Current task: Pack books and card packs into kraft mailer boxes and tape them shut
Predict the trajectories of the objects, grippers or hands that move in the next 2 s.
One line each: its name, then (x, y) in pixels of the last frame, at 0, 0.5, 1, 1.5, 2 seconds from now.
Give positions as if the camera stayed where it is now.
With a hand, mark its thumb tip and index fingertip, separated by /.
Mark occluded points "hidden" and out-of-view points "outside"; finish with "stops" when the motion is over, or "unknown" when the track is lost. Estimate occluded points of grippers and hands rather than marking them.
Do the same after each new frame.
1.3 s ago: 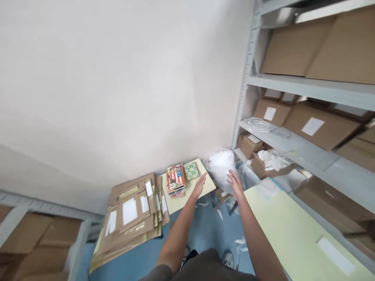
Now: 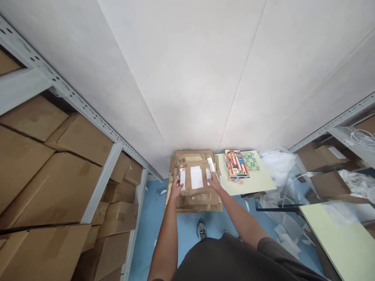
small kraft mailer box with white labels: (196, 176) (206, 166) (271, 165) (372, 208) outside
left hand: (185, 183)/(182, 180) (193, 173)/(186, 163) (255, 170)/(248, 158) (344, 197)/(335, 184) (359, 203)/(362, 198)
right hand: (205, 180)/(206, 172) (223, 173)/(222, 165) (291, 183)/(290, 174) outside outside

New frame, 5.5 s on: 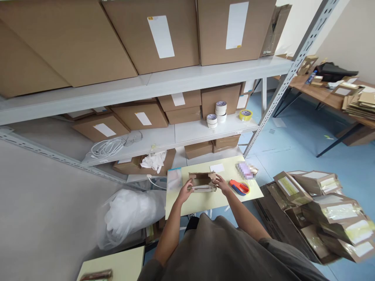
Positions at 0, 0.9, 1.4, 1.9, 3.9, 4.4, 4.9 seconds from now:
orange and blue tape dispenser: (238, 187) (238, 187) (238, 187) (238, 187) (208, 180) stops
left hand: (194, 188)/(192, 187) (193, 186)/(193, 182) (194, 185)/(194, 180) (196, 185)/(194, 179) (197, 184)/(194, 178) (203, 166)/(205, 171) (194, 168)/(194, 170)
right hand: (213, 179)/(214, 174) (214, 179)/(215, 176) (212, 176)/(211, 174) (212, 177)/(213, 174) (208, 184)/(209, 179) stops

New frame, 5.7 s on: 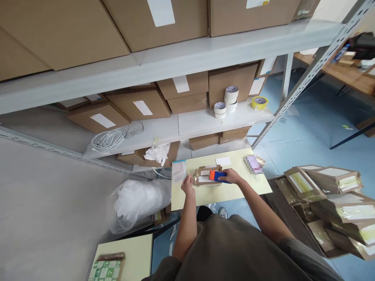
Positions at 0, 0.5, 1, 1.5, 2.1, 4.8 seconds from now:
small kraft mailer box with white labels: (204, 176) (205, 177) (205, 177) (208, 176) (212, 174) (206, 173)
orange and blue tape dispenser: (217, 176) (217, 174) (216, 175) (218, 174) (249, 173) (245, 182)
left hand: (189, 175)/(189, 176) (191, 174)/(191, 176) (193, 174)/(192, 175) (202, 172)/(199, 171) (202, 172)/(200, 171) (199, 177)/(194, 171)
right hand: (219, 180)/(223, 179) (218, 177)/(222, 175) (217, 177)/(221, 175) (217, 176)/(221, 173) (246, 175)/(251, 172) (218, 177)/(219, 171)

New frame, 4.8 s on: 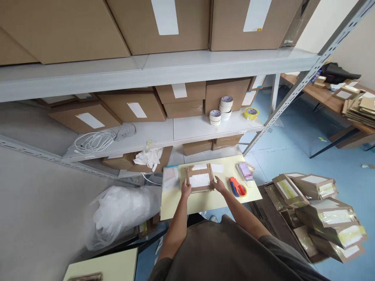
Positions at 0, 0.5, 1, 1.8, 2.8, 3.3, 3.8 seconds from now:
translucent zip pouch with teal strip: (171, 177) (171, 177) (171, 177) (171, 177) (171, 177) (171, 176) (156, 182)
left hand: (192, 183)/(187, 176) (194, 185)/(188, 175) (189, 175)/(190, 170) (201, 191)/(192, 174) (188, 185)/(184, 176) (167, 184)/(165, 178) (160, 186)/(161, 182)

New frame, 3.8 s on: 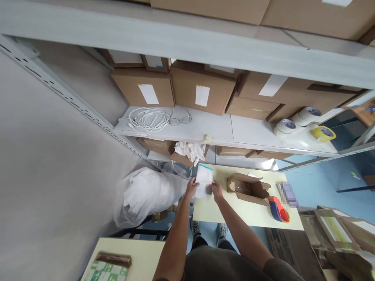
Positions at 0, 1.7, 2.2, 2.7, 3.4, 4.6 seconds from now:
small kraft mailer box with white labels: (248, 189) (248, 191) (248, 185) (244, 185) (240, 186) (237, 186)
translucent zip pouch with teal strip: (204, 180) (293, 206) (318, 208) (318, 208) (318, 208) hidden
left hand: (199, 184)/(199, 178) (251, 199)/(244, 192) (238, 189)/(227, 180) (237, 197)/(234, 191) (231, 188)/(230, 172) (233, 187)/(227, 178)
right hand: (209, 183)/(208, 180) (256, 187)/(249, 181) (269, 186)/(268, 179) (259, 196)/(257, 183) (253, 193)/(252, 182) unknown

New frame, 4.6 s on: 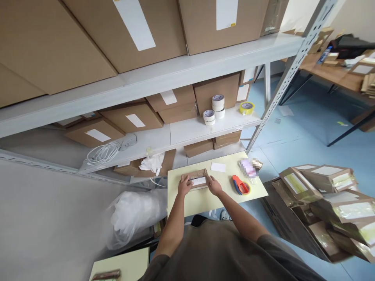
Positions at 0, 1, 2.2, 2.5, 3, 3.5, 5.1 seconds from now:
orange and blue tape dispenser: (240, 185) (247, 183) (189, 188) (180, 186) (194, 181) (190, 177) (184, 172)
left hand: (193, 182)/(189, 176) (196, 183)/(193, 175) (195, 172)/(199, 173) (194, 174)/(196, 174) (174, 177)/(176, 179) (167, 184)/(169, 185) (187, 182)/(188, 184)

